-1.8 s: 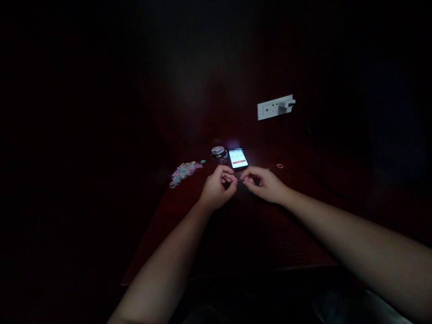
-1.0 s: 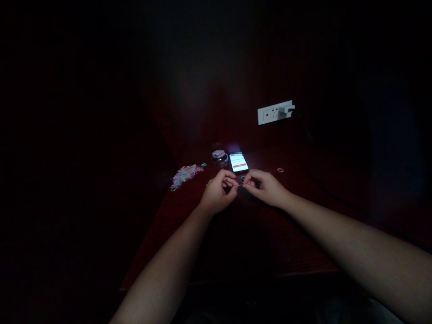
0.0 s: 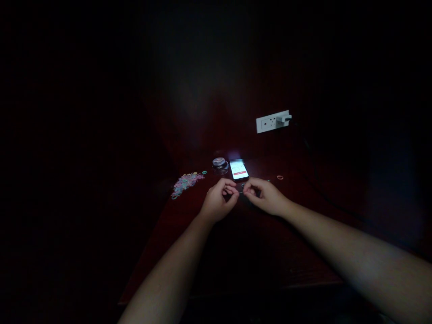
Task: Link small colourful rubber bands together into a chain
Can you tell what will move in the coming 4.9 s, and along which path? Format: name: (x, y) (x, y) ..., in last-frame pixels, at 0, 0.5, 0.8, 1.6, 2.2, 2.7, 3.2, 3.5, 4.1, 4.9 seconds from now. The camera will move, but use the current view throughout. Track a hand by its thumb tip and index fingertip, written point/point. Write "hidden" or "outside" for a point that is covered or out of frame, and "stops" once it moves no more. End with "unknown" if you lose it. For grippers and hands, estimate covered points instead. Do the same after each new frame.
small pale green rubber band: (241, 193) (241, 193) (242, 193) (242, 195) (242, 191) (242, 193) (242, 190) (241, 191) (241, 191) (197, 211)
left hand: (237, 194)/(236, 187) (236, 195)/(235, 187) (237, 195)/(235, 187) (238, 197)/(238, 188) (239, 198)/(241, 189) (239, 195)/(240, 195) (239, 196)/(240, 193) (239, 195)/(240, 192) (238, 194)/(239, 194) (194, 212)/(194, 212)

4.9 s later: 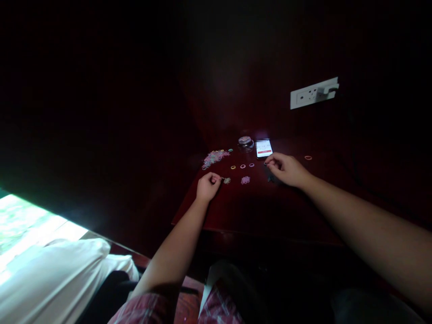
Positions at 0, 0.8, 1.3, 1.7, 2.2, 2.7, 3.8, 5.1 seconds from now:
small pale blue rubber band: hidden hidden hidden hidden hidden hidden (220, 164) (264, 162)
left hand: (220, 179)/(220, 180) (222, 181)/(225, 180) (225, 180)/(226, 181) (220, 170)/(220, 167) (219, 165)/(218, 162) (216, 164)/(217, 163) (220, 164)/(221, 162) (259, 163)/(262, 160)

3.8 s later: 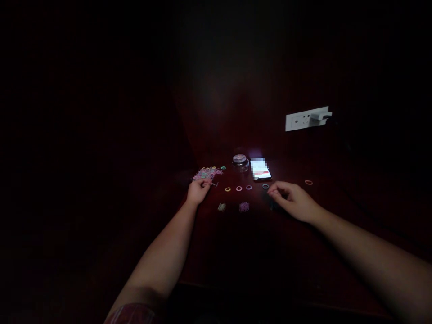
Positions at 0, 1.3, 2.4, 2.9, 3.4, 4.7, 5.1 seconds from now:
small pale blue rubber band: (211, 184) (267, 188) stops
left hand: (211, 184)/(212, 182) (261, 188)/(264, 185) (262, 192)/(263, 190) stops

